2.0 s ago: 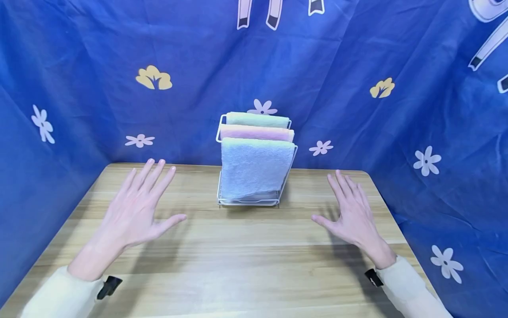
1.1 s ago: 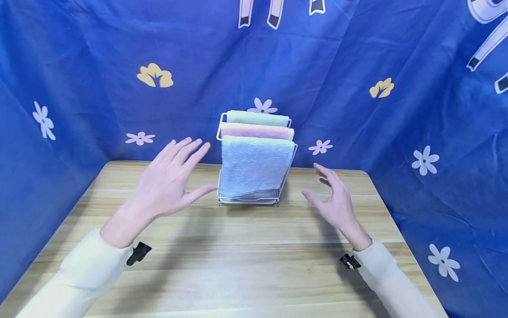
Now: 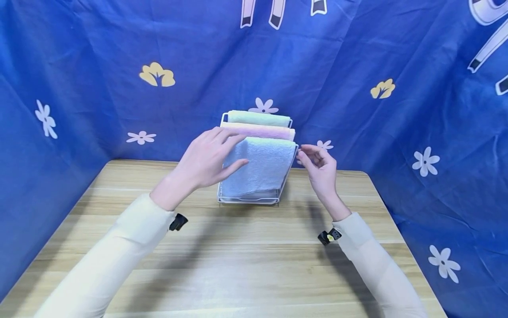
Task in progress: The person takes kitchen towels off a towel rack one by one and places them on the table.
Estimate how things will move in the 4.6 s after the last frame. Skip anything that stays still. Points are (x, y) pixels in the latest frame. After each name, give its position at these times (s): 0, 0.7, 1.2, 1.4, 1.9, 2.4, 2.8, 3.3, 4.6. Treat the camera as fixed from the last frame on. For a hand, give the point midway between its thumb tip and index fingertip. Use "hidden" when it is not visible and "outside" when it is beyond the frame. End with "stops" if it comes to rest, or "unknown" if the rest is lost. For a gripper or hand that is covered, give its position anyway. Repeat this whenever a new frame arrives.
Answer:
light blue towel: (256, 167) (256, 167) (256, 168) (257, 168) (256, 168) (255, 165) (254, 165) (251, 161) (240, 154)
left hand: (234, 148) (245, 146) (247, 145) (248, 145) (248, 144) (248, 143) (247, 143) (240, 139) (220, 129)

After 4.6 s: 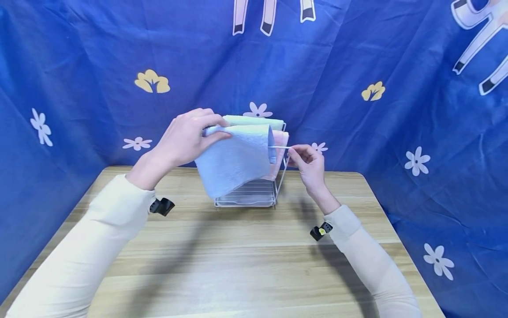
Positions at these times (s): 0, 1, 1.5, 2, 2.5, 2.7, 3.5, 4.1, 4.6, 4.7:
light blue towel: (234, 157) (223, 149) (215, 143) (204, 139) (161, 147) (155, 154) (152, 180) (156, 199) (152, 210) (152, 214)
left hand: (214, 133) (197, 124) (182, 118) (165, 110) (137, 112) (132, 120) (135, 153) (141, 176) (139, 188) (141, 192)

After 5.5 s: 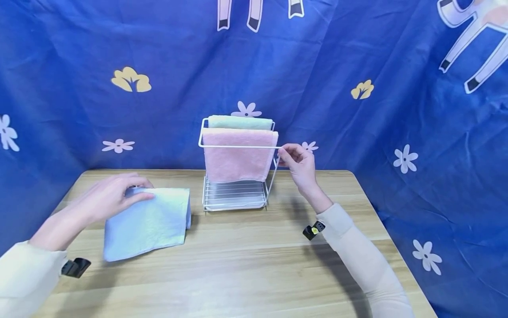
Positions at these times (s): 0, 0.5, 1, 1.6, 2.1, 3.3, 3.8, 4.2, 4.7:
light blue towel: (148, 222) (152, 212) (157, 205) (161, 201) (164, 199) stops
left hand: (139, 196) (146, 185) (151, 177) (154, 174) (157, 172) (160, 171) (163, 162) (165, 148) (176, 131)

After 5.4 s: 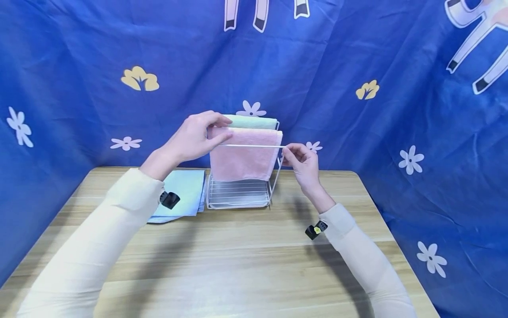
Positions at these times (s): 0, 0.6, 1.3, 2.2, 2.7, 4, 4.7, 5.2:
pink towel: (244, 155) (244, 155) (244, 155) (243, 155) (243, 154) (242, 143) (240, 136) (237, 132)
left hand: (217, 129) (228, 129) (233, 132) (233, 132) (233, 131) (224, 118) (219, 112) (213, 107)

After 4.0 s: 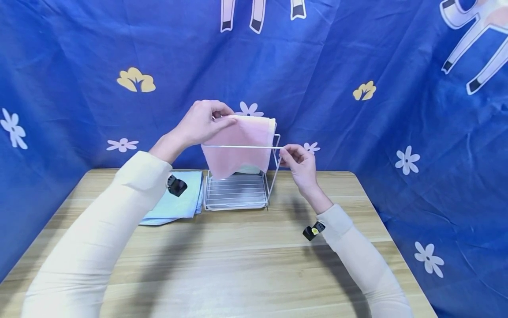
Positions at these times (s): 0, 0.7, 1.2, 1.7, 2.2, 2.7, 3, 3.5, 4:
pink towel: (239, 144) (237, 137) (234, 133) (230, 124) (221, 116) (202, 114) (188, 115) (164, 124) (146, 139)
left hand: (221, 119) (216, 113) (210, 108) (200, 99) (188, 90) (170, 83) (156, 84) (130, 89) (106, 102)

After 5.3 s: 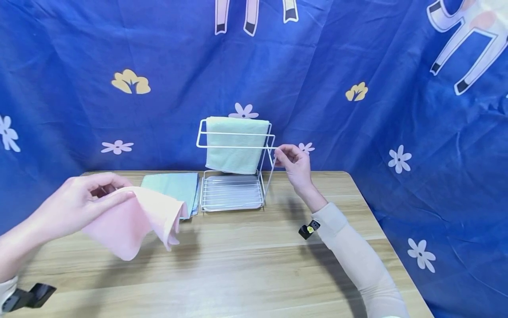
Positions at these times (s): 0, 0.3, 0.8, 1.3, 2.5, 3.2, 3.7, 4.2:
pink towel: (136, 218) (135, 233) (133, 254) (133, 270) (127, 288) (137, 268) (145, 269) (146, 269)
left hand: (116, 193) (114, 208) (116, 231) (115, 246) (103, 266) (123, 239) (135, 237) (142, 236)

